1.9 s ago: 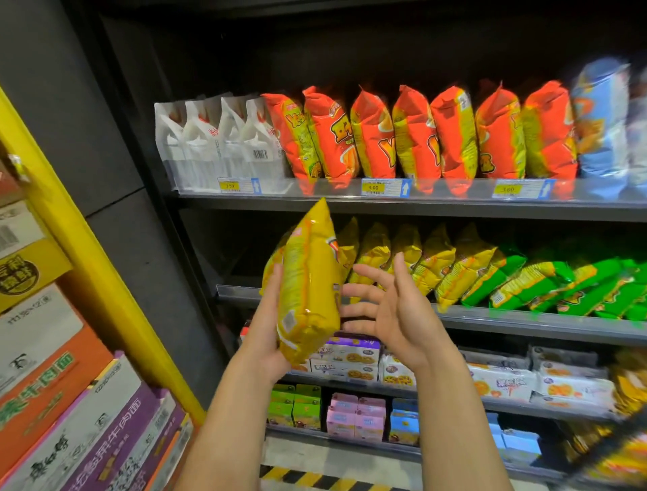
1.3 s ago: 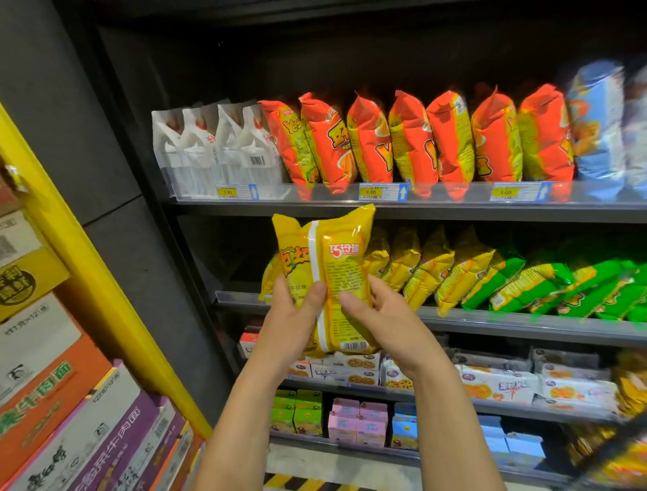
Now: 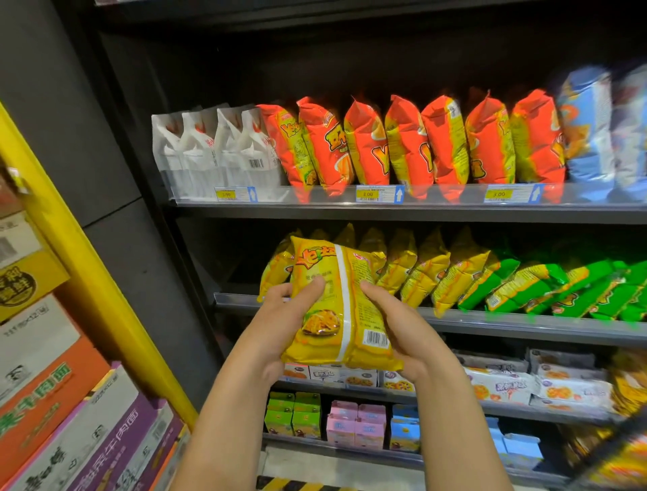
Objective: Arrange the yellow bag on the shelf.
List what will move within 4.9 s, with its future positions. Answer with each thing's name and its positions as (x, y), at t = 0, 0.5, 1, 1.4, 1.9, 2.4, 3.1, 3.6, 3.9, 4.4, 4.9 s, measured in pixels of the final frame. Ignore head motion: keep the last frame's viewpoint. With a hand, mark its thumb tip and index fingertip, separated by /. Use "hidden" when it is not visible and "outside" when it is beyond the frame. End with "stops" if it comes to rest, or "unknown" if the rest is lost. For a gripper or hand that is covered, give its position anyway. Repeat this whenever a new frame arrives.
yellow potato snack bag: (337, 306) (351, 287) (326, 265) (331, 270) (311, 277) (240, 264) (234, 248) (220, 250) (221, 255) stops
yellow potato snack bag: (278, 265) (278, 265) (278, 265) (278, 265) (278, 265) (278, 265) (278, 265) (278, 265) (278, 265) (218, 206) (245, 210)
left hand: (326, 275)/(318, 279) (303, 264)/(305, 256) (349, 280)/(308, 251) (320, 275)/(328, 274) (307, 288)/(308, 274) (248, 277)/(225, 261) (243, 263)/(217, 254) (231, 262)/(206, 258) (235, 266)/(210, 269) (257, 268)/(222, 266) (290, 296)/(267, 263)
right hand: (358, 283)/(341, 288) (364, 281)/(357, 273) (364, 272)/(354, 266) (368, 275)/(350, 270) (338, 286)/(335, 270) (286, 270)/(297, 253) (291, 262)/(280, 245) (292, 255)/(282, 244) (294, 253)/(284, 246) (292, 264)/(290, 247) (297, 271)/(294, 258)

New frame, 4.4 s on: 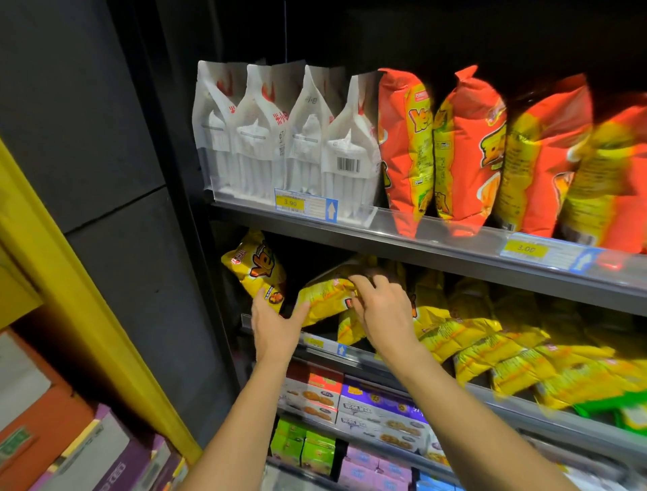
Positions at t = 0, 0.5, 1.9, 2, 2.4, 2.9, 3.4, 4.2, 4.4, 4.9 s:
left hand: (307, 301)/(260, 285) (358, 366)/(331, 310) (511, 426)/(510, 427) (575, 441)/(506, 413) (475, 417)/(471, 419) (554, 484)/(487, 401) outside/(504, 431) outside/(496, 417) (569, 484)/(542, 420) (551, 488)/(470, 402)
right hand: (356, 305)/(358, 282) (380, 340)/(379, 319) (579, 459)/(504, 436) (571, 453)/(516, 439) outside/(550, 434) outside/(557, 447) outside/(587, 463) outside/(536, 446) (586, 481)/(569, 435) (575, 475)/(564, 419)

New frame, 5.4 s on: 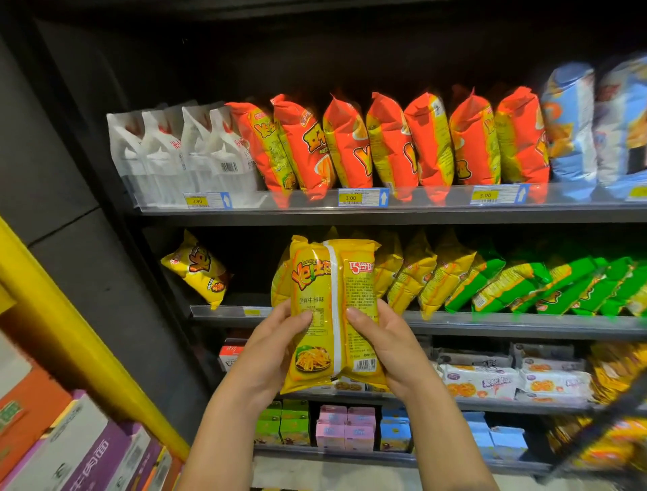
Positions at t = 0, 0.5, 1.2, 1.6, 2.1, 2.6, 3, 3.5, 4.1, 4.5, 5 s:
yellow potato snack bag: (332, 314) (269, 299) (234, 262) (227, 265) (224, 268) stops
yellow potato snack bag: (282, 278) (282, 278) (282, 278) (282, 278) (282, 278) (282, 274) (306, 286) (351, 312) (369, 320) (350, 309) (357, 298)
left hand: (318, 316)/(317, 302) (263, 311)/(253, 290) (240, 269)/(218, 261) (232, 269)/(208, 266) (238, 272)/(208, 278) (286, 290)/(253, 262) (315, 311)/(289, 279) (358, 309)/(347, 298) (341, 270)/(359, 290) (321, 273)/(349, 293) (336, 271)/(341, 273)
right hand: (346, 314)/(343, 297) (288, 297)/(304, 280) (291, 283)/(283, 252) (298, 271)/(284, 253) (302, 283)/(294, 264) (291, 288)/(295, 263) (303, 289)/(318, 242) (374, 298)/(362, 295) (391, 301)/(374, 307) (424, 282)/(380, 295) (400, 289)/(376, 282)

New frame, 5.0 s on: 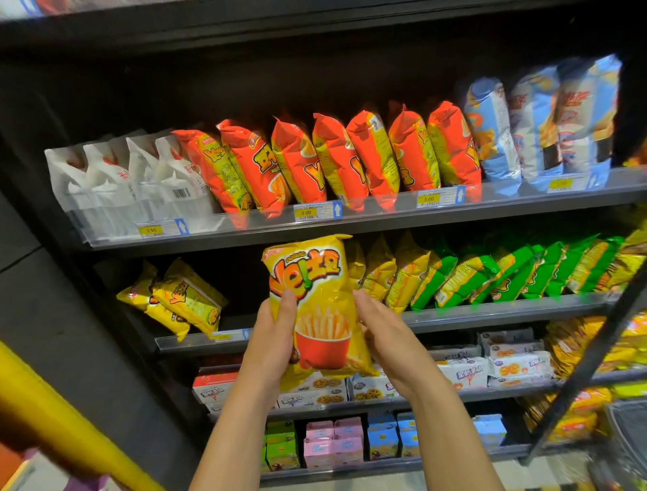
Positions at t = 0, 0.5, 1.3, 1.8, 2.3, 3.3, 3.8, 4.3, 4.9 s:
yellow potato snack bag: (316, 309) (340, 310) (339, 336) (340, 316) (310, 310) (222, 308) (217, 279) (213, 282) (210, 286)
left hand: (291, 286)/(300, 287) (337, 338)/(317, 296) (320, 306)/(327, 312) (327, 300)/(315, 284) (308, 307)/(300, 295) (232, 325)/(208, 312) (232, 290)/(202, 282) (232, 292)/(205, 295) (233, 298)/(195, 307)
right hand: (353, 295)/(333, 292) (356, 345)/(359, 304) (355, 306)/(341, 310) (335, 304)/(347, 285) (341, 300)/(348, 283) (263, 311)/(281, 287) (288, 300)/(274, 271) (291, 288)/(279, 274) (303, 297)/(288, 277)

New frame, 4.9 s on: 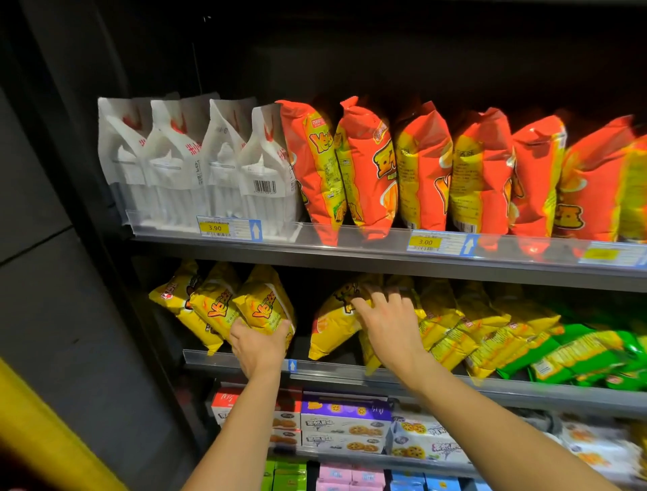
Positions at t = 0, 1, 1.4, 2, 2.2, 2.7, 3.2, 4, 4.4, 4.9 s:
yellow potato snack bag: (339, 317) (393, 380) (454, 412) (462, 423) (451, 424) (432, 393) (477, 396) (487, 439) (496, 426) (466, 407)
left hand: (287, 321)/(239, 321) (433, 424)/(397, 389) (488, 431)/(477, 424) (469, 392)/(508, 429) (524, 419)/(454, 398) (424, 383)/(457, 391) (520, 460)/(473, 382) (497, 417)/(505, 425) (474, 422)/(443, 374) (540, 425)/(444, 371)
right hand: (377, 339)/(363, 309) (492, 363)/(483, 339) (543, 423)/(485, 403) (538, 421)/(484, 400) (554, 410)/(481, 391) (617, 403)/(510, 396) (544, 470)/(523, 397) (530, 408)/(492, 416) (528, 414)/(503, 389) (535, 403)/(502, 372)

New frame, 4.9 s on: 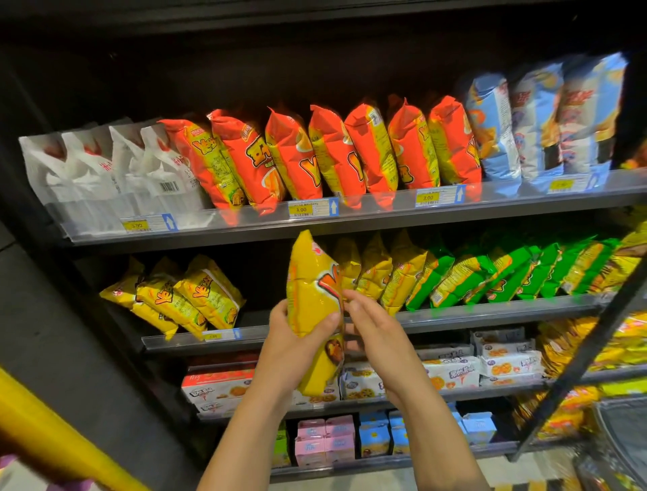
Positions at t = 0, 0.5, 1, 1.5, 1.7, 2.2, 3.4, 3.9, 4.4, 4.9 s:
yellow potato snack bag: (314, 312) (327, 319) (289, 319) (231, 284) (235, 278) (237, 284) (240, 292) stops
yellow potato snack bag: (311, 258) (311, 258) (311, 258) (311, 258) (311, 258) (261, 262) (317, 326) (330, 377) (371, 360) (345, 366)
left hand: (340, 305)/(304, 294) (314, 318)/(322, 316) (291, 330)/(280, 318) (248, 291)/(215, 294) (255, 279)/(227, 287) (258, 292)/(226, 302) (326, 312)/(323, 307) (335, 317)/(334, 319) (274, 290)/(307, 311) (313, 297)/(337, 323)
right hand: (350, 298)/(340, 286) (347, 321)/(337, 313) (306, 320)/(317, 306) (301, 268)/(339, 258) (302, 268)/(328, 270) (310, 272)/(324, 274) (358, 299)/(360, 284) (366, 307)/(352, 308) (401, 322)/(366, 327) (399, 299)/(363, 307)

